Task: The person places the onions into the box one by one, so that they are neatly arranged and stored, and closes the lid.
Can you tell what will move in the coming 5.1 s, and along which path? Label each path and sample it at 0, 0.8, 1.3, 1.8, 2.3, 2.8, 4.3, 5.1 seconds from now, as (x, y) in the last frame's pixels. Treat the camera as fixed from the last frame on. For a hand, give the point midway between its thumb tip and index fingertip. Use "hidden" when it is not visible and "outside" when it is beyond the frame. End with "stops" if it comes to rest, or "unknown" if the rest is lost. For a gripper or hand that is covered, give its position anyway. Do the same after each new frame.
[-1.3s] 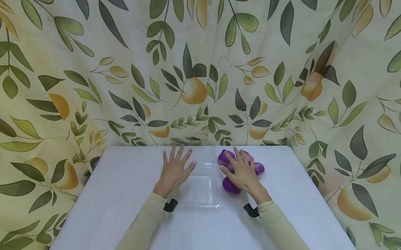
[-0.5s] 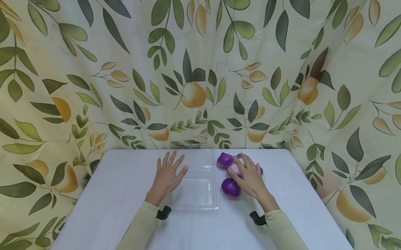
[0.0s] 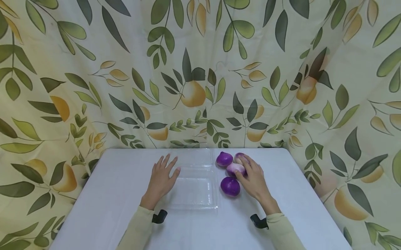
left hand: (186, 162) (177, 166) (173, 170) (171, 176) (173, 183) stops
right hand: (245, 163) (255, 165) (261, 165) (264, 165) (265, 166) (264, 166) (268, 165) (265, 162)

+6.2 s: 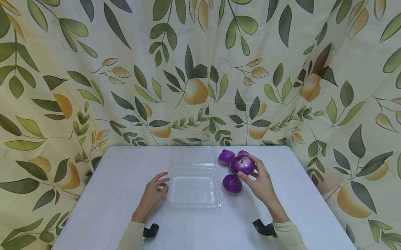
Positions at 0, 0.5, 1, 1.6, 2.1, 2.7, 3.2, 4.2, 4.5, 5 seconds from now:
dark purple onion: (242, 166) (232, 167) (224, 168) (216, 172) (207, 179) (199, 180) (191, 182) (183, 183) stops
right hand: (250, 163) (240, 165) (232, 166) (224, 171) (214, 177) (207, 178) (199, 180) (190, 180) (188, 183) (187, 180)

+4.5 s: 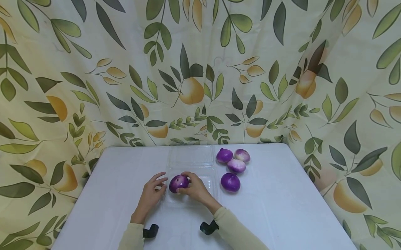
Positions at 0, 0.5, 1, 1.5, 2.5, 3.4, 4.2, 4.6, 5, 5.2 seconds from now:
right hand: (186, 182) (185, 179) (186, 176) (190, 173) (194, 171) (198, 170) (211, 166) (219, 164) (228, 163) (232, 163)

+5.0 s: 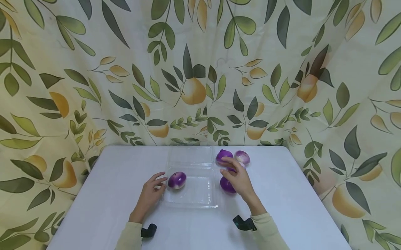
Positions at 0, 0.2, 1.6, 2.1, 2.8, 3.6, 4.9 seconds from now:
right hand: (228, 164) (232, 164) (252, 159) (256, 158) (259, 159) (260, 156) (255, 152)

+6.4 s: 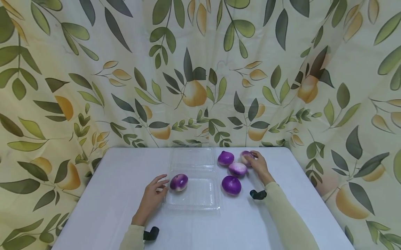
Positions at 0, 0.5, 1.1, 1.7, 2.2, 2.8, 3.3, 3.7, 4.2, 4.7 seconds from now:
pale purple and white onion: (247, 158) (250, 154) (250, 148) (247, 149) (243, 154) (235, 158) (228, 161) (223, 163) (219, 168) (212, 174)
right hand: (256, 153) (259, 150) (259, 144) (256, 144) (253, 149) (245, 154) (238, 157) (232, 159) (229, 163) (222, 169)

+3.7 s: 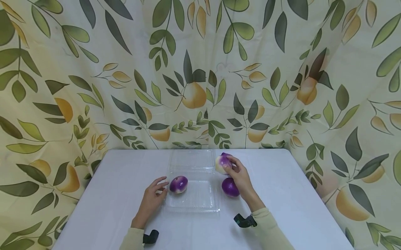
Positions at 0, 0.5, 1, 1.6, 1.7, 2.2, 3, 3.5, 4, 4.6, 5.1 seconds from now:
pale purple and white onion: (223, 165) (218, 169) (212, 175) (205, 181) (204, 182) (198, 186) (189, 194) (188, 197) (184, 198) (178, 201) (176, 201)
right hand: (232, 161) (229, 165) (221, 171) (215, 177) (213, 178) (206, 181) (198, 188) (195, 191) (191, 192) (188, 195) (191, 191)

